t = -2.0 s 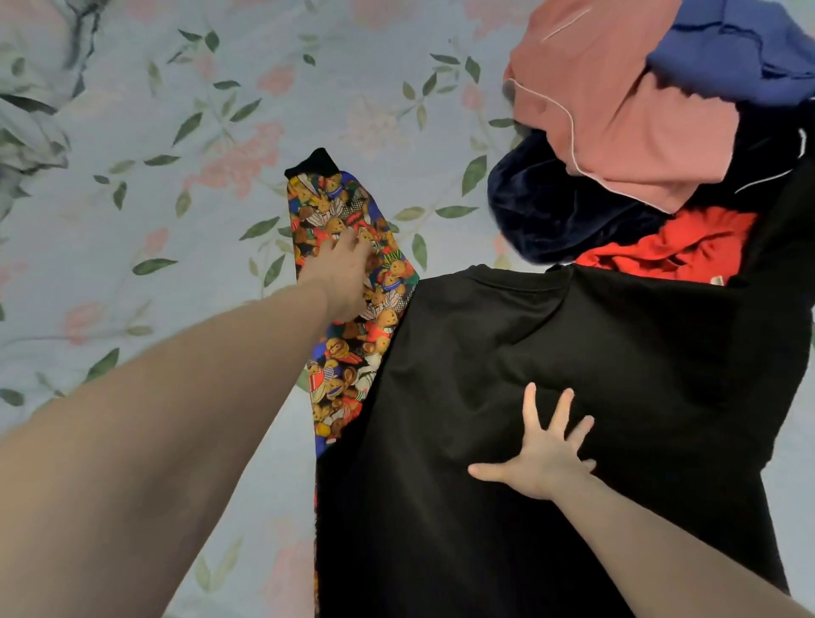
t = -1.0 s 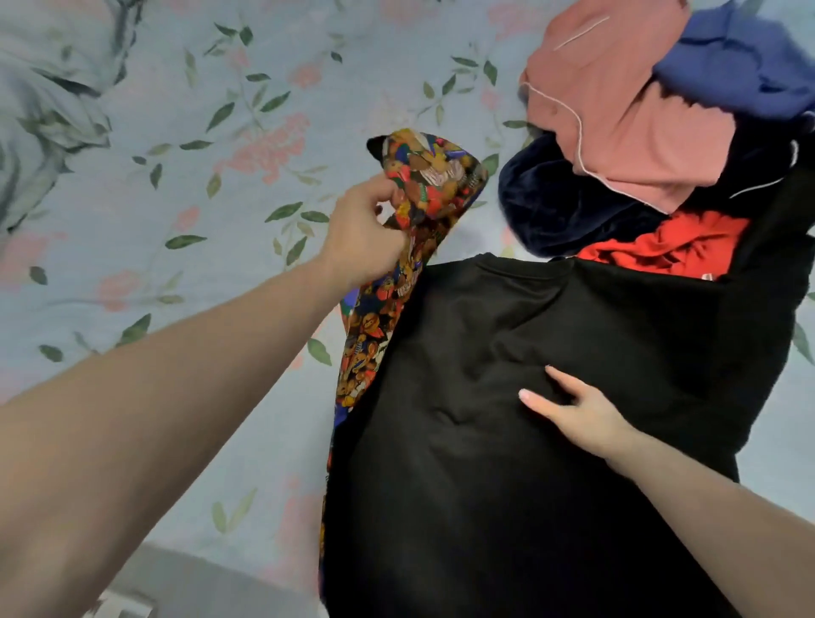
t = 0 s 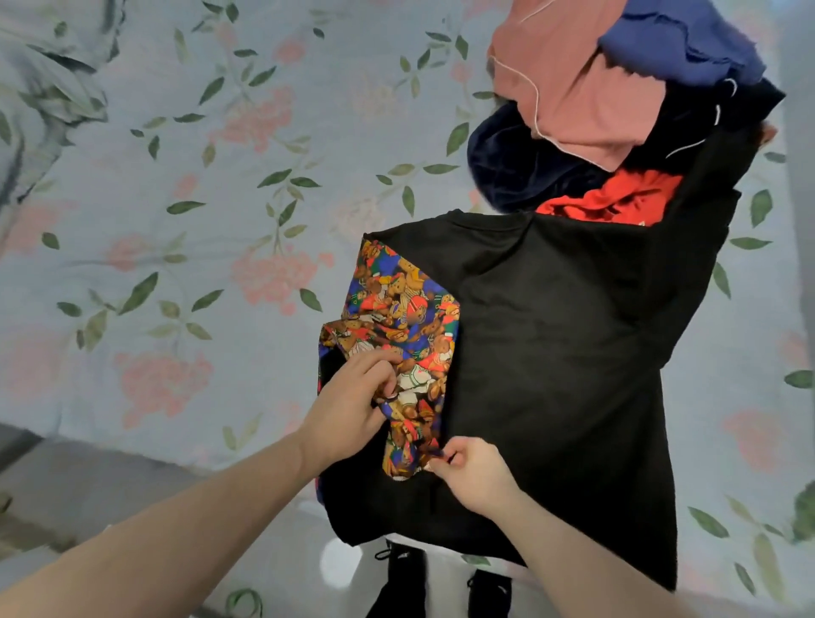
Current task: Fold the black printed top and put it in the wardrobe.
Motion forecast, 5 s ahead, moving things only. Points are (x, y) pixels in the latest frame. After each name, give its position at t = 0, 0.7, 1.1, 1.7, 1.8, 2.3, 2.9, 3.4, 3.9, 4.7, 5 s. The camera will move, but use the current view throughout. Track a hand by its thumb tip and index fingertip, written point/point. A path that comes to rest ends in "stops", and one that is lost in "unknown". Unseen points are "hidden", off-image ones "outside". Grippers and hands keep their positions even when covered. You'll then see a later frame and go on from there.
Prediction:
black top with colorful teddy-bear print sleeve: (509, 382) (505, 378) (502, 379) (528, 382) (528, 382) (529, 357) (556, 345) (568, 375) (536, 406) (489, 396) (484, 394)
left hand: (391, 399)/(384, 396) (397, 411)/(398, 357) (401, 403)/(398, 360) (575, 378)/(561, 326) (602, 380)/(577, 310) (608, 384)/(575, 293) (606, 381)/(576, 288) (601, 369)/(568, 308) (466, 401)/(489, 376) (559, 503)/(534, 471) (516, 537)/(505, 544)
right hand: (429, 460)/(443, 465) (423, 467)/(434, 416) (470, 408)/(474, 386) (695, 334)/(721, 319) (716, 330)/(739, 317) (726, 231)/(753, 229) (749, 216)/(746, 206) (764, 235)/(772, 187) (681, 418)/(677, 443) (589, 484)/(574, 451) (598, 494)/(588, 477)

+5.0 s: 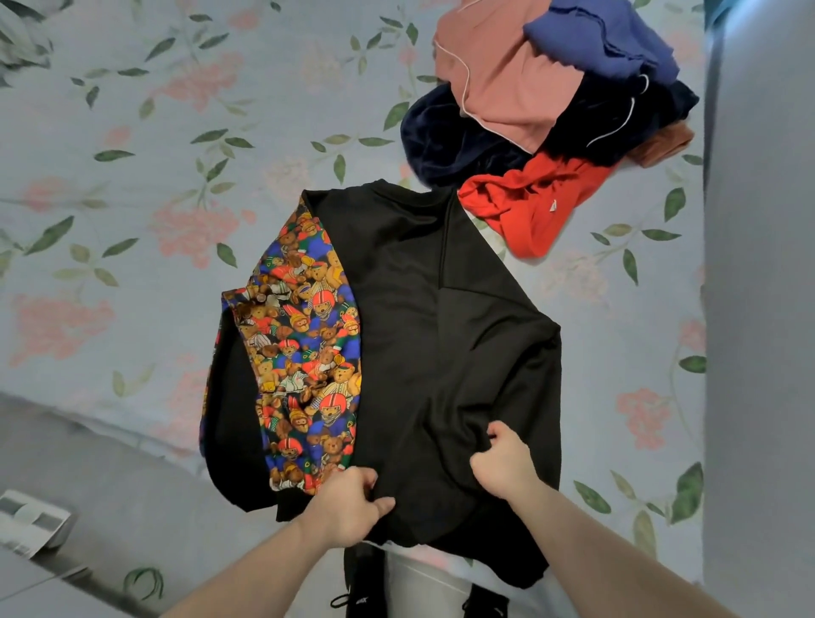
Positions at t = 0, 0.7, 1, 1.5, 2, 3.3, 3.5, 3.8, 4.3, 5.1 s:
black top with colorful teddy-bear print sleeve: (395, 363) (397, 363) (399, 361) (398, 355) (401, 357) (408, 355) (404, 352) (399, 363) (399, 384) (394, 379)
left hand: (393, 496)/(380, 502) (357, 388)/(344, 353) (348, 450)/(310, 379) (358, 463)/(304, 381) (357, 464)/(304, 381) (237, 486)/(211, 480) (251, 471)/(237, 469) (211, 476)/(222, 492) (243, 441)/(261, 423) (218, 470)/(228, 468)
right hand: (478, 457)/(473, 441) (457, 439)/(474, 383) (409, 488)/(460, 407) (392, 492)/(467, 413) (389, 488)/(466, 413) (430, 520)/(437, 475) (444, 523)/(449, 477) (428, 535)/(430, 487) (459, 512)/(463, 466) (519, 542)/(539, 542)

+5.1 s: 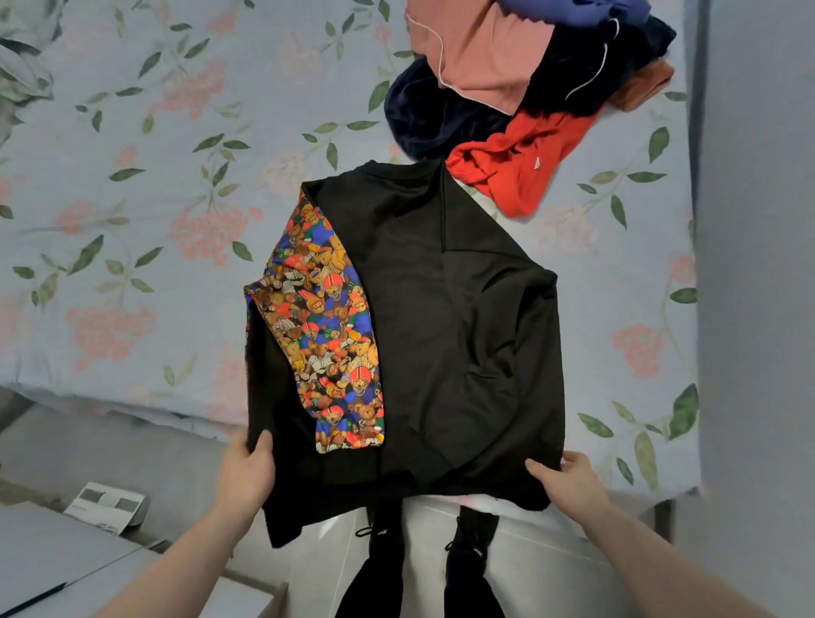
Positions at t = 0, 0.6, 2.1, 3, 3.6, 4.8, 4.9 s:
black top with colorful teddy-bear print sleeve: (407, 344) (404, 339) (397, 316) (395, 267) (405, 276) stops
left hand: (266, 431)/(274, 430) (275, 495)/(272, 492) (320, 194)/(322, 196) (291, 203)/(311, 201) (342, 221)/(313, 187) (378, 250)/(310, 206) (376, 252)/(312, 206)
right hand: (530, 466)/(549, 465) (526, 495)/(539, 496) (463, 214)/(460, 206) (515, 194)/(482, 194) (458, 243)/(507, 194) (432, 259)/(510, 220) (431, 261)/(508, 219)

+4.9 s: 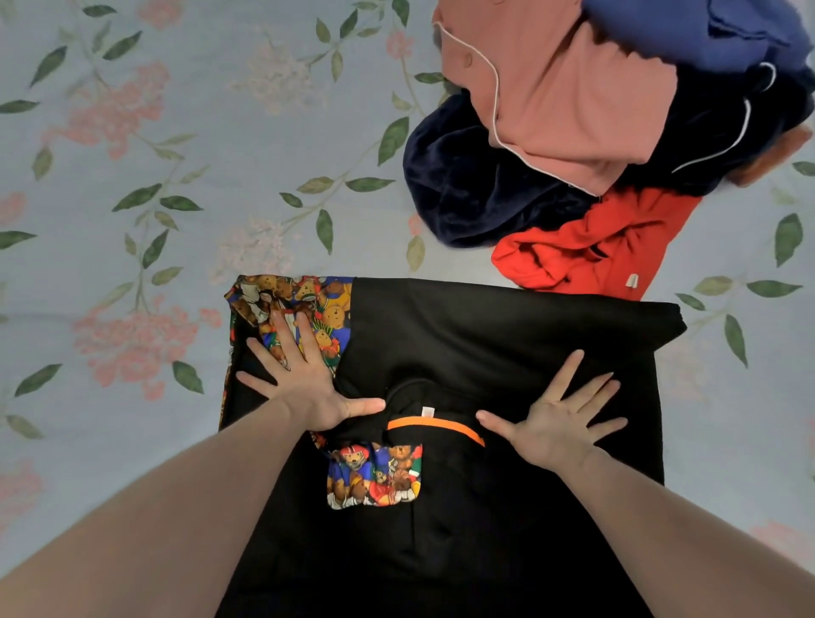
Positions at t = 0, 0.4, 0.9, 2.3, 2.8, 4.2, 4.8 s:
black top with colorful teddy-bear print sleeve: (446, 440) (441, 475) (447, 483) (441, 347) (445, 338) (448, 350) (436, 348)
left hand: (391, 395)/(294, 314) (292, 446)/(223, 422) (240, 617)/(246, 604) (407, 345)/(359, 279) (417, 320)/(352, 259) (223, 305)/(210, 315) (460, 398)/(450, 343)
right hand: (472, 407)/(589, 354) (568, 489)/(636, 444) outside (527, 331)/(604, 293) (504, 327)/(602, 288) (621, 348)/(620, 350) (644, 286)/(600, 312)

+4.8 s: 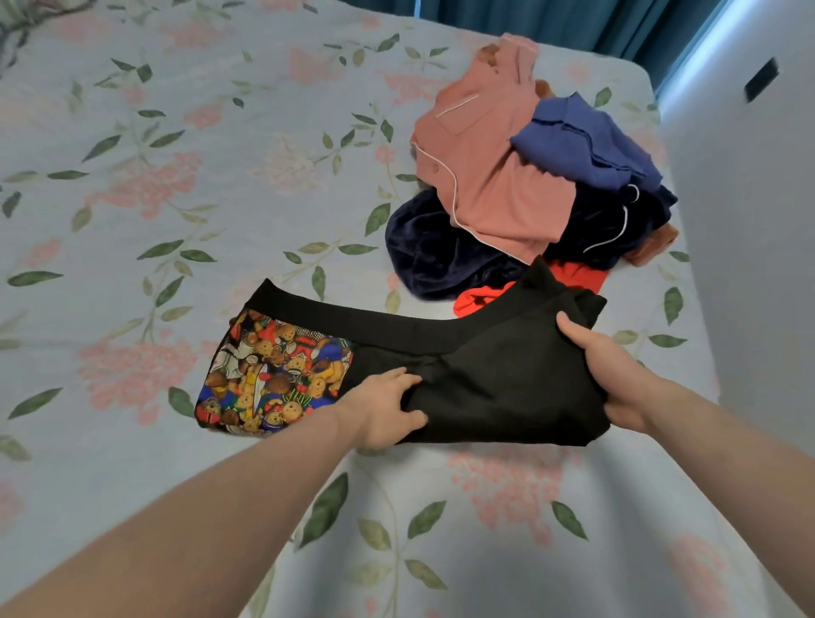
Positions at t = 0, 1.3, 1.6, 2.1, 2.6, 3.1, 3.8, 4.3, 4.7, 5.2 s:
black top with colorful teddy-bear print sleeve: (407, 370) (296, 352) (299, 360) (307, 364) (314, 363) (313, 362) (326, 516) hidden hidden hidden
left hand: (426, 412)/(419, 372) (237, 358)/(235, 316) (230, 340)/(206, 293) (282, 346)/(259, 306) (287, 360)/(265, 319) (287, 357)/(257, 310) (241, 478)/(170, 421) unknown
right hand: (552, 317)/(527, 338) (364, 342)/(381, 295) (320, 371)/(352, 327) (310, 373)/(356, 325) (330, 388)/(360, 342) (334, 384)/(361, 340) (391, 460)/(426, 408) unknown

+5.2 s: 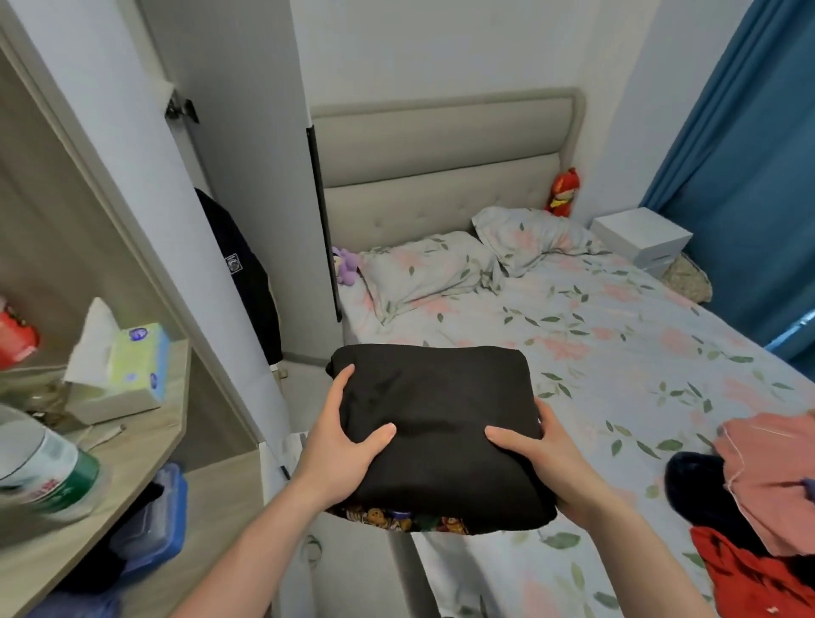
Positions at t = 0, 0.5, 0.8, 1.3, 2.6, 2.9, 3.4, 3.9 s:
black top with colorful teddy-bear print sleeve: (437, 437) (405, 264) (367, 184) (286, 95) (147, 33) (129, 48) (83, 57) (83, 47)
left hand: (395, 424)/(354, 363) (368, 284)/(331, 245) (330, 205)/(294, 174) (247, 94)/(227, 78) (94, 8)/outside (82, 27)/(52, 19) (63, 34)/(52, 35) (124, 44)/(94, 36)
right hand: (484, 436)/(506, 391) (439, 279)/(452, 256) (396, 210)/(406, 193) (309, 121)/(325, 117) (155, 39)/(158, 32) (140, 49)/(139, 43) (99, 50)/(109, 61) (130, 45)/(126, 64)

